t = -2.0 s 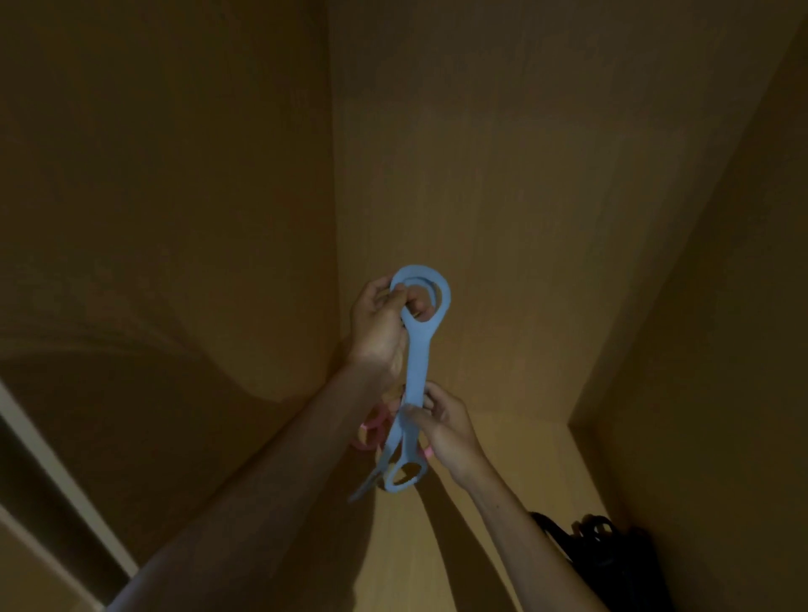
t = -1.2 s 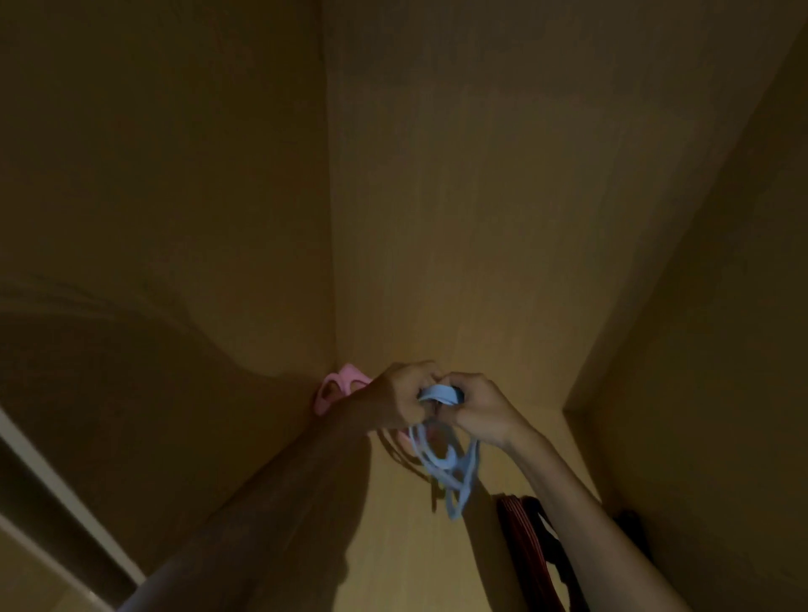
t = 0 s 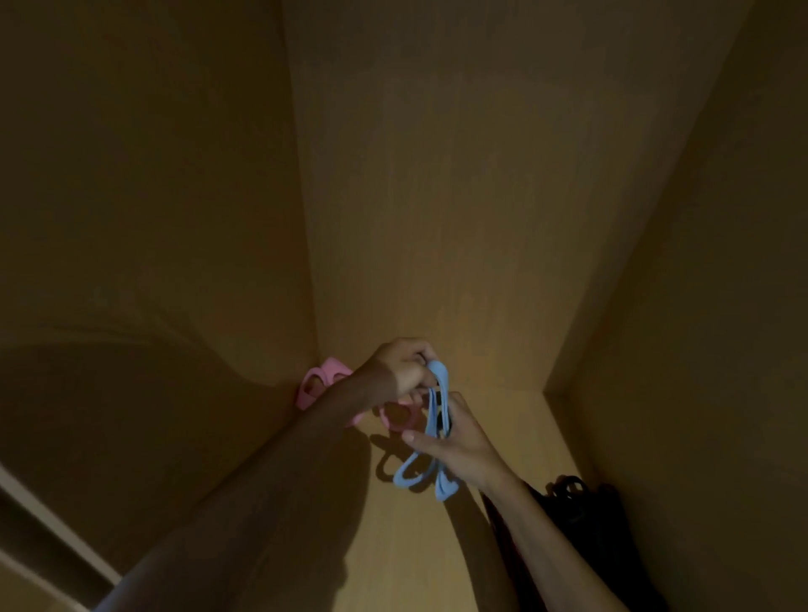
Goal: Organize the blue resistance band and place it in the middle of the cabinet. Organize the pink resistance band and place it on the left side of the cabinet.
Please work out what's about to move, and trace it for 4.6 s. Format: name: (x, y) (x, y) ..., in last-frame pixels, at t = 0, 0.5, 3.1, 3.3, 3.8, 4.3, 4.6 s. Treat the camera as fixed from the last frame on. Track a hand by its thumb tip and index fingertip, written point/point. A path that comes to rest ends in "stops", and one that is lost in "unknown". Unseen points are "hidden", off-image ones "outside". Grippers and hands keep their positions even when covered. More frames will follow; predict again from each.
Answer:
blue resistance band: (436, 427) (435, 468) (437, 548) stops
pink resistance band: (328, 382) (328, 382) (389, 392) (393, 355) (422, 358) (420, 355) (419, 338)
left hand: (424, 381)/(435, 374) (415, 410)/(420, 402) (388, 363)/(395, 356) (404, 324)/(407, 329) (421, 269)/(423, 265) (421, 264)/(425, 254) (409, 250)/(410, 238)
right hand: (404, 431)/(412, 405) (429, 469)/(434, 468) (423, 346)/(414, 340) (419, 308)/(404, 306) (427, 268)/(413, 257) (436, 246)/(441, 233) (391, 383)/(400, 360)

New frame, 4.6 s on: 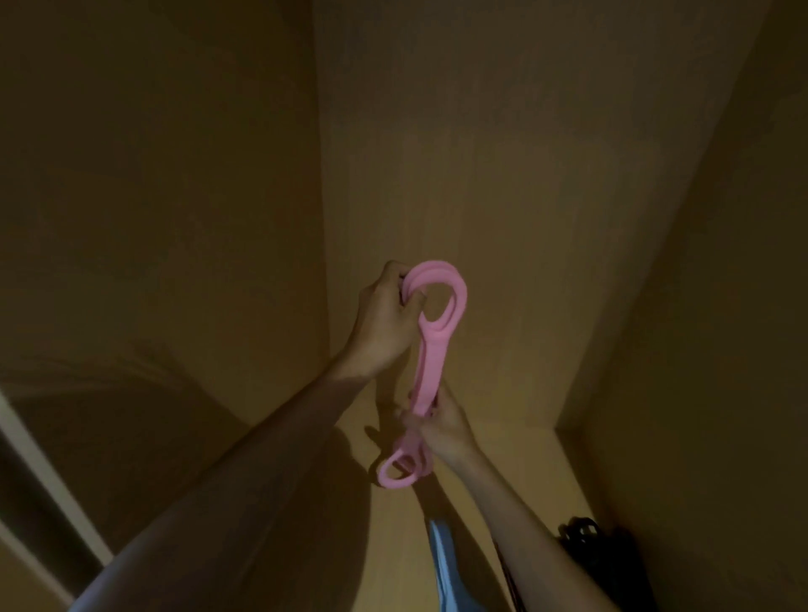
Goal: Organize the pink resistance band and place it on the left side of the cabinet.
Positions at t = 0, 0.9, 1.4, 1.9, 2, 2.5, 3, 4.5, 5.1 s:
pink resistance band: (429, 372) (427, 434) (414, 423) (399, 444) (394, 458) (337, 549) (350, 574) (345, 540) (345, 540)
black hooked resistance band: (609, 565) (609, 565) (609, 565) (609, 565) (609, 565) (609, 565) (609, 565) (624, 611) outside
left hand: (421, 287)/(422, 277) (404, 393)/(409, 376) (404, 391)/(412, 383) (399, 399)/(405, 392) (385, 403)/(393, 397) (328, 468)/(320, 456) (348, 498)/(339, 496) (476, 521)/(483, 518) outside/(572, 604)
right hand: (400, 414)/(410, 391) (411, 395)/(411, 381) (407, 424)/(405, 406) (372, 460)/(383, 433) (372, 471)/(381, 453) (323, 533)/(354, 522) (368, 536)/(379, 544) (597, 587)/(620, 586) outside

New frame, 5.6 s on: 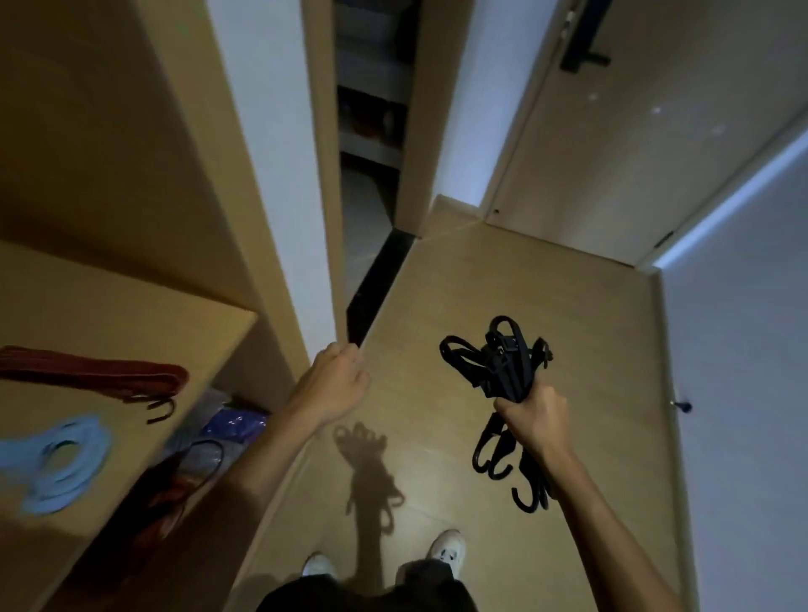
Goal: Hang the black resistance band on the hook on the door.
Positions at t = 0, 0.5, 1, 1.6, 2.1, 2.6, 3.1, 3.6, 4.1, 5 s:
black hooked resistance band: (509, 394) (656, 464) (633, 317) (662, 260) (663, 172) (652, 142) (660, 67) outside outside outside
left hand: (364, 366)/(360, 358) (513, 389)/(506, 381) (487, 309)/(478, 305) (564, 223)/(556, 227) (567, 178)/(566, 178) (561, 123)/(560, 124) (625, 69)/(616, 81) outside outside outside
right hand: (500, 401)/(511, 387) (638, 467)/(651, 454) (619, 326)/(627, 320) (651, 266)/(657, 264) (653, 184)/(656, 182) (647, 149)/(648, 152) (648, 82)/(652, 81) (651, 7)/outside outside outside

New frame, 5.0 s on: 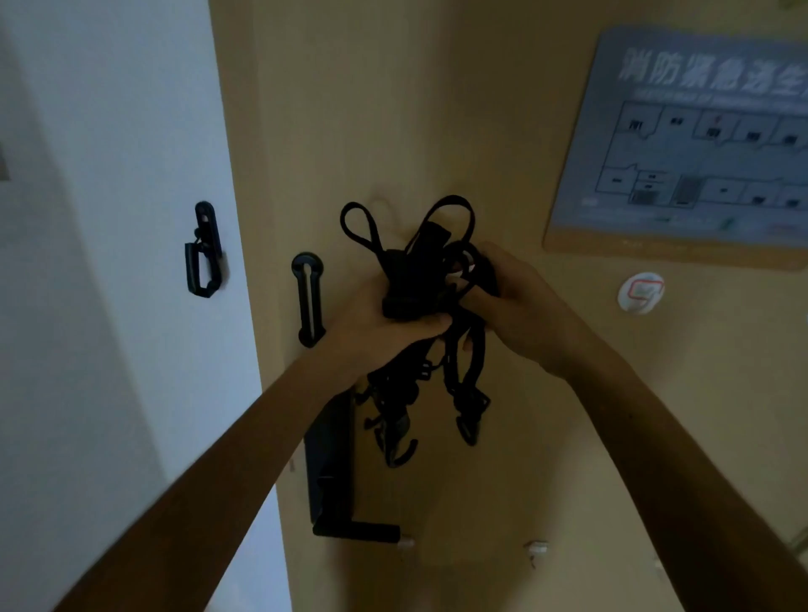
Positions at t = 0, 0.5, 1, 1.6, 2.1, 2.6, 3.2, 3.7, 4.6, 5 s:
black hooked resistance band: (407, 309) (384, 258) (387, 227) (429, 179) outside outside outside outside (433, 321) (459, 326)
black hooked resistance band: (470, 322) (482, 283) (494, 254) (509, 210) outside outside outside outside outside outside
black hooked resistance band: hidden hidden hidden hidden hidden hidden hidden hidden (480, 290) (531, 342)
left hand: (450, 311)/(449, 281) (428, 256)/(427, 238) (425, 230)/(424, 213) (481, 171)/(487, 157) outside outside outside outside (484, 332)/(487, 293) (495, 332)/(507, 313)
right hand: (446, 274)/(447, 276) (459, 244)/(456, 249) (474, 236)/(459, 225) (472, 120)/(463, 131) outside outside outside outside (441, 307)/(431, 290) (513, 319)/(496, 311)

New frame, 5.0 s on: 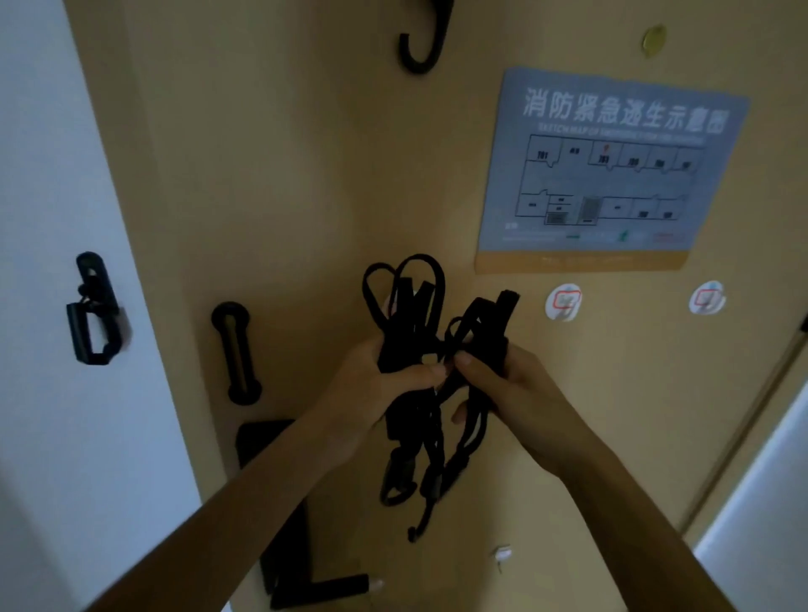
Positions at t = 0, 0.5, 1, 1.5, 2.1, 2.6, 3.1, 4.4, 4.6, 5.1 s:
black hooked resistance band: (408, 366) (552, 356) (591, 352) (583, 315) (605, 282) (565, 240) (583, 221) outside outside outside
black hooked resistance band: (480, 372) (589, 358) (647, 361) (638, 345) (636, 305) (629, 232) (638, 209) outside outside outside
left hand: (445, 368)/(454, 346) (574, 344)/(594, 325) (626, 334)/(618, 330) (615, 297)/(624, 292) (658, 259)/(647, 266) (613, 247)/(597, 247) (644, 196)/(647, 188) outside outside outside
right hand: (460, 351)/(442, 344) (581, 342)/(559, 336) (656, 327)/(663, 345) (654, 316)/(631, 319) (650, 257)/(621, 243) (653, 248)/(645, 214) (654, 226)/(638, 207) outside outside outside

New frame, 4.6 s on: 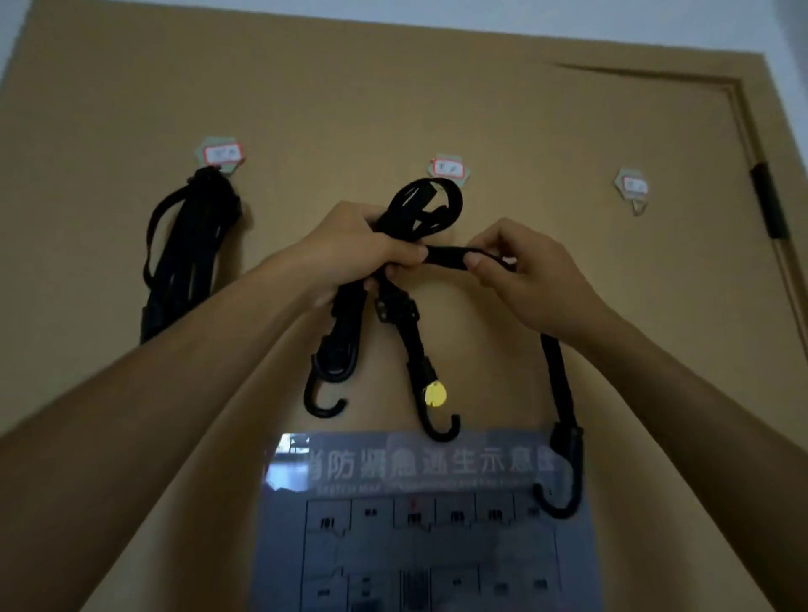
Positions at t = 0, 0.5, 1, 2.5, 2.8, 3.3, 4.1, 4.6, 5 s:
black hooked resistance band: (372, 271) (395, 216) (410, 252) outside outside outside outside (681, 458) (676, 296)
black hooked resistance band: (448, 257) (453, 188) (463, 288) (463, 314) stops
left hand: (423, 256)/(423, 249) (443, 181)/(423, 171) (448, 217)/(433, 217) outside/(497, 605) outside/(569, 595) outside outside (691, 444)/(672, 445) (659, 277)/(657, 283)
right hand: (467, 254)/(468, 254) (468, 180)/(478, 179) (467, 212)/(469, 220) outside outside outside (770, 584)/outside (706, 458)/(686, 467) (712, 293)/(706, 293)

